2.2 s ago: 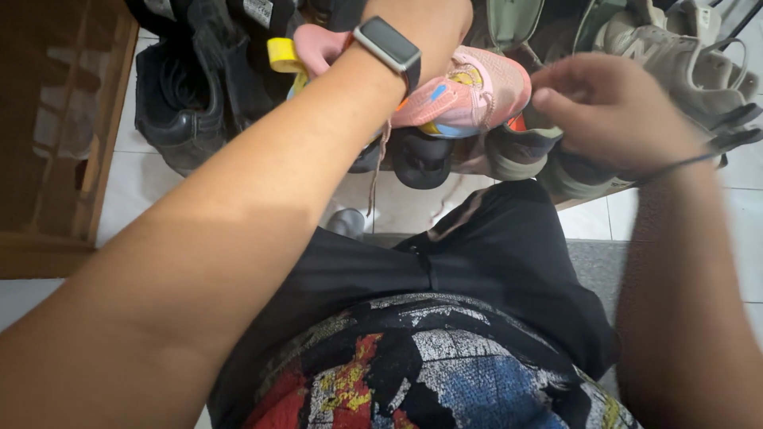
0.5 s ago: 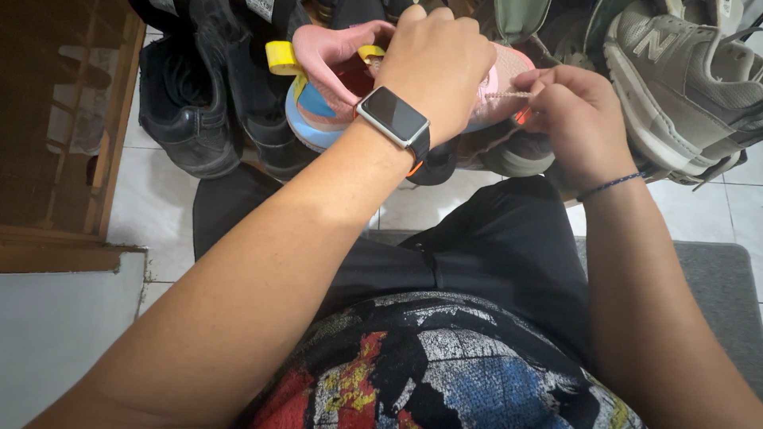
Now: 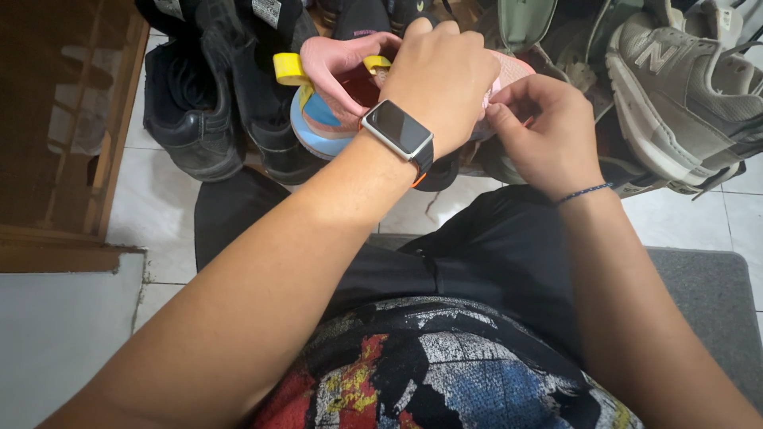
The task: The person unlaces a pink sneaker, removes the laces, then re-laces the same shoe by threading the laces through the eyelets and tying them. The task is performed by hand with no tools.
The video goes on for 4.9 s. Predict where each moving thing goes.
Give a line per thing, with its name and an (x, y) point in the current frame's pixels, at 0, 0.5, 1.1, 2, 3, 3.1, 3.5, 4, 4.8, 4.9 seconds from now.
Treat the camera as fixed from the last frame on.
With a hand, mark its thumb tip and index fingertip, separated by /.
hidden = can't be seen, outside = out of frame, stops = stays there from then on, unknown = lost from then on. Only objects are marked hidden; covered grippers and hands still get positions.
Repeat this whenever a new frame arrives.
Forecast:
pink shoelace: (488, 105) (491, 104) (487, 105) (489, 103) (489, 104) (487, 104) (504, 106) (492, 105) (508, 109) (501, 108)
right hand: (494, 110)/(500, 108) (509, 111)/(509, 116) (495, 114)/(504, 104) (495, 116)/(509, 106) (496, 114)/(506, 105) (491, 114)/(504, 105) (524, 112)/(533, 114) (499, 119)/(506, 102) (531, 115)/(542, 106) (519, 109)/(532, 98)

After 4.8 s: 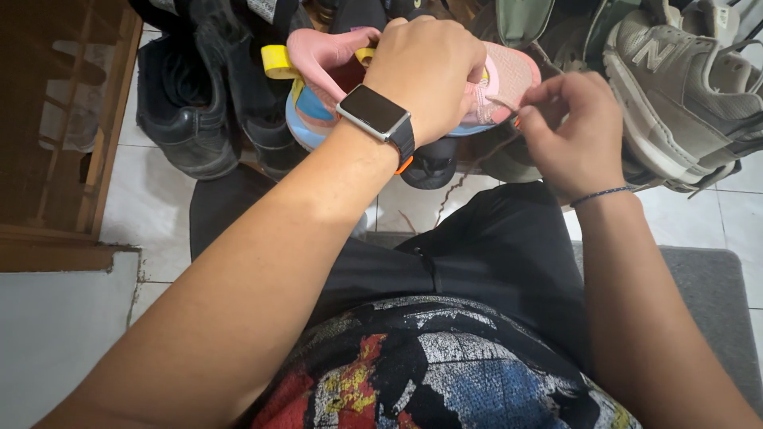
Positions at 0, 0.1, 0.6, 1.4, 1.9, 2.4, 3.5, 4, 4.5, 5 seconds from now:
pink shoelace: (505, 106) (498, 105) (489, 99) (485, 100) (509, 96) (485, 104) (493, 102) (495, 104) (502, 99) (486, 98)
right hand: (529, 112)/(539, 103) (517, 106)/(529, 95) (500, 106)/(504, 101) (492, 106)/(498, 101) (543, 87)/(543, 90) (490, 106)/(495, 100) (505, 106)/(512, 107) (514, 106)/(525, 99) (525, 99)/(529, 101) (488, 110)/(499, 96)

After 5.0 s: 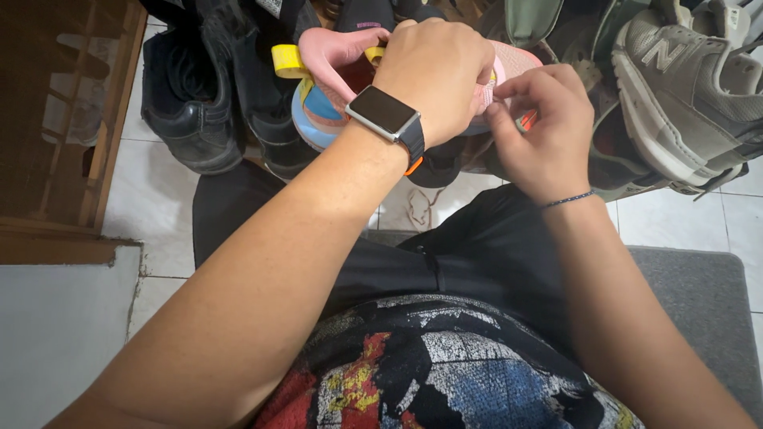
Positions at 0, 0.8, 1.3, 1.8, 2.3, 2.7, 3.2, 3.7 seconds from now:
pink shoelace: (492, 98) (502, 103) (513, 100) (498, 105) (510, 106) (509, 103) (489, 105) (508, 106)
right hand: (494, 110)/(505, 96) (519, 111)/(524, 103) (543, 100)/(546, 103) (501, 114)/(510, 102) (529, 106)/(528, 112) (530, 100)/(530, 96) (494, 106)/(507, 104) (520, 104)/(523, 104)

